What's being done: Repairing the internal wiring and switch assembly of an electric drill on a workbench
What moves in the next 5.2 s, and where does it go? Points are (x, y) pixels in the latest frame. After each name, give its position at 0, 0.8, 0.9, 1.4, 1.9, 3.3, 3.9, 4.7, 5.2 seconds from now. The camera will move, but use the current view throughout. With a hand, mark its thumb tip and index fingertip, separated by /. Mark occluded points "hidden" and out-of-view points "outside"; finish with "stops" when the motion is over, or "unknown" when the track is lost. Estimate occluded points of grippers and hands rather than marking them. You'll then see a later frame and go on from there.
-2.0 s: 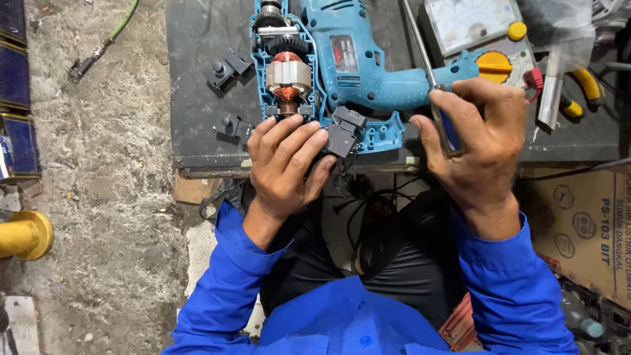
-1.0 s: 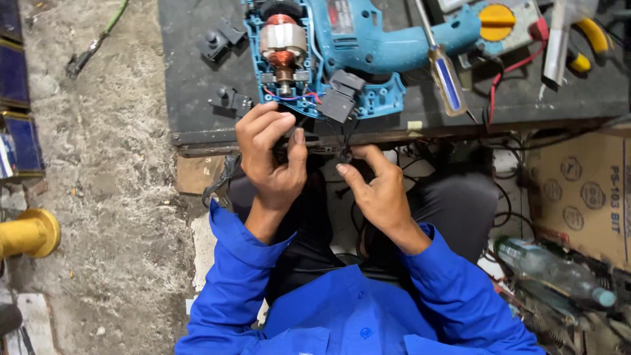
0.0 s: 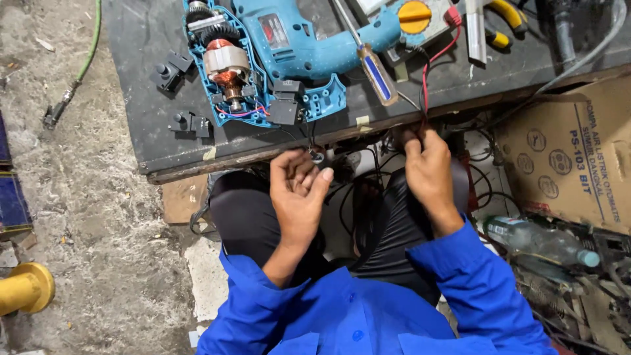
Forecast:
red multimeter probe with lead: (425, 118) (372, 187) (370, 179) (402, 151) (384, 228) (346, 201) (437, 169) (370, 196) (405, 181)
black multimeter probe with lead: (422, 124) (369, 178) (368, 169) (400, 136) (457, 211) (378, 205) (470, 192) (386, 210) (416, 211)
black power cord with plug: (317, 156) (303, 156) (303, 156) (303, 156) (303, 156) hidden (318, 152) (333, 186) (369, 166)
left hand: (328, 171)/(300, 154) (383, 194)/(388, 193) (359, 175)/(385, 184) (388, 141)/(416, 150) (376, 212)/(407, 204) (340, 204)/(328, 206) (344, 155)/(328, 157) (329, 181)/(345, 178) (403, 243)/(398, 216)
right hand: (416, 141)/(413, 140) (484, 100)/(451, 98) (501, 107)/(457, 90) (357, 232)/(353, 220) (492, 202)/(452, 189) (362, 201)/(359, 176) (436, 178)/(443, 168) (363, 204)/(360, 191) (373, 195)/(365, 197)

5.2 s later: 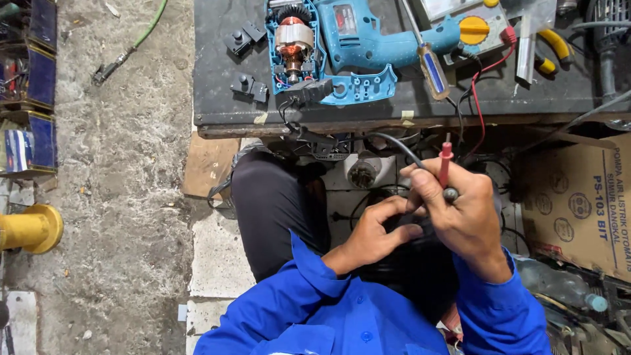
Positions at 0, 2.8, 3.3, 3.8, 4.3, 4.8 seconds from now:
red multimeter probe with lead: (445, 164) (587, 230) (482, 221) (447, 215) (412, 209) (380, 249)
black multimeter probe with lead: (450, 194) hidden (501, 235) (466, 230) (431, 226) (402, 257)
black power cord with plug: (406, 154) (385, 197) (391, 194) (345, 182) (344, 187) (283, 169)
left hand: (424, 234)/(423, 209) (365, 204)/(363, 196) (368, 202)/(376, 192) (348, 191)/(341, 176) (340, 221)/(329, 197) (275, 167)/(303, 153)
right hand: (411, 173)/(403, 175) (556, 206)/(546, 199) (476, 205)/(475, 172) unknown

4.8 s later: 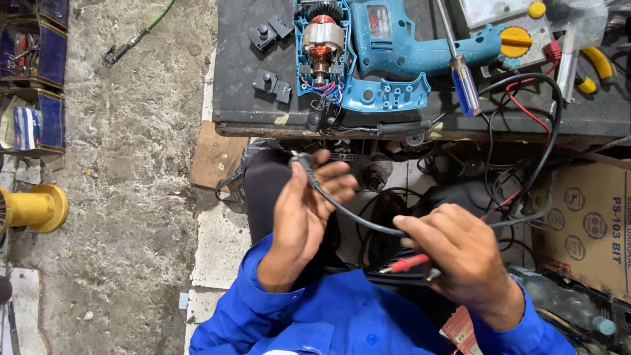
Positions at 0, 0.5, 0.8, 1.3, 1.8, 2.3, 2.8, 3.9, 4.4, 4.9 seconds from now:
red multimeter probe with lead: (408, 263) (468, 177) (416, 180) (360, 188) (356, 182) (373, 201) (376, 203) (382, 207) (384, 201) (367, 202)
black multimeter probe with lead: (433, 274) (491, 220) (456, 222) (427, 218) (399, 214) (477, 205) (423, 167) (375, 181) (381, 178) (366, 178)
black power cord with plug: (307, 170) (297, 165) (305, 166) (327, 177) (337, 174) (344, 176) (349, 180) (368, 186) (372, 180) (345, 179)
left hand: (298, 167)/(326, 153) (281, 163)/(292, 123) (286, 164)/(292, 153) (308, 171)/(324, 173) (325, 178)/(335, 174) (336, 188)/(341, 185) (341, 191)/(345, 187) (363, 196)/(368, 193) (365, 190)/(369, 187) (339, 188)/(343, 187)
right hand: (410, 249)/(399, 219) (452, 199)/(470, 175) (424, 194)/(414, 174) (378, 206)/(370, 179) (373, 194)/(368, 178) (444, 191)/(454, 158) (420, 179)/(418, 137) (387, 192)/(382, 179) (392, 185)/(387, 167) (364, 149)/(373, 115)

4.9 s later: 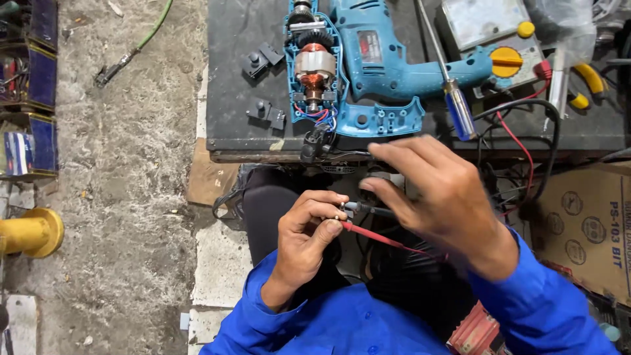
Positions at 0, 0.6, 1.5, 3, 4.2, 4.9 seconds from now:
wired black trigger switch: (317, 143) (319, 139) (358, 122) (350, 120) (357, 112) (357, 112)
red multimeter probe with lead: (369, 234) (365, 239) (371, 240) (366, 240) (371, 237) (571, 265)
black multimeter probe with lead: (367, 209) (356, 215) (353, 213) (365, 214) (361, 213) outside
black power cord with plug: (346, 211) (327, 217) (328, 216) (347, 218) (353, 222) (346, 240)
right hand: (364, 183)/(371, 149) (298, 153)/(304, 115) (329, 141)/(365, 93) (327, 134)/(369, 93) (355, 251)/(370, 198) outside/(601, 204)

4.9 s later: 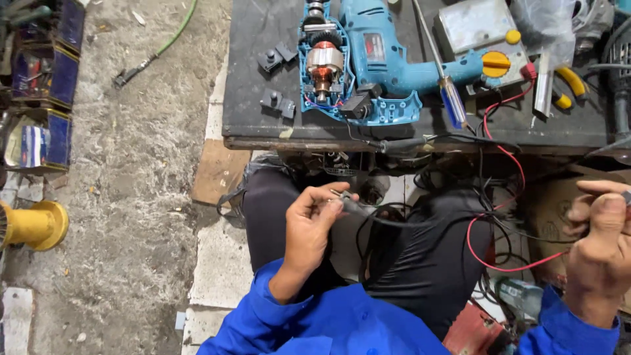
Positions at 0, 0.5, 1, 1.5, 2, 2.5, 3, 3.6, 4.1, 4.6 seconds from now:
wired black trigger switch: (356, 106) (356, 106) (356, 106) (356, 106) (356, 106) (356, 106) (357, 122) (356, 113) (356, 112) (364, 101)
red multimeter probe with lead: (562, 253) (415, 216) (324, 209) (355, 222) (487, 115) stops
black multimeter probe with lead: (625, 197) (413, 193) hidden hidden hidden hidden hidden hidden hidden hidden
black power cord with plug: (349, 204) (376, 173) (329, 183) (387, 135) (387, 135) hidden hidden (366, 135) (365, 138) (386, 131)
left hand: (341, 200)/(339, 201) (374, 196)/(364, 187) (338, 212)/(335, 194) (353, 158)/(354, 151) (307, 87)/(302, 66) (301, 89)/(301, 70) (297, 101)/(298, 80) (327, 123)/(333, 112) (343, 125)/(345, 118) (349, 120)/(343, 121)
right hand: (615, 193)/(584, 186) (406, 214)/(405, 187) (324, 208)/(339, 200) (356, 221)/(352, 188) (400, 114)/(400, 84) (371, 122)/(379, 92) (369, 137)/(375, 107) (346, 165)/(371, 150) (366, 150)/(368, 149) (386, 144)/(393, 134)

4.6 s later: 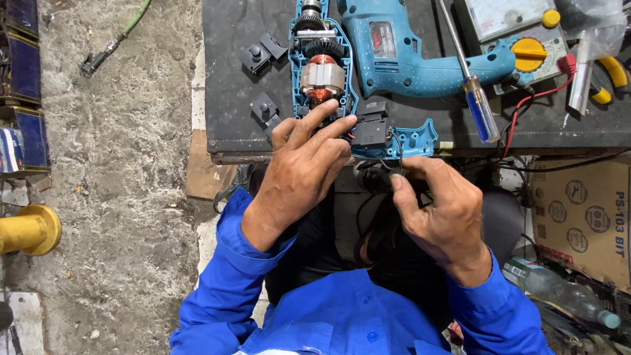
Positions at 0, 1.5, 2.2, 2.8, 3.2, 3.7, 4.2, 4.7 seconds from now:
black power cord with plug: (399, 170) (405, 148) (397, 145) (397, 146) hidden hidden hidden hidden
left hand: (354, 153)/(347, 152) (368, 162)/(385, 128) (351, 156)/(389, 121) (370, 152)/(388, 121) (365, 149)/(383, 124) (333, 175)/(326, 171) (338, 180)/(342, 148) (341, 174)/(351, 166)
right hand: (397, 175)/(405, 162) (404, 147)/(408, 142) (404, 141)/(402, 141) (419, 148)/(398, 145) (384, 151)/(392, 131) (372, 155)/(372, 128) (371, 145)/(370, 122) (372, 141)/(372, 119)

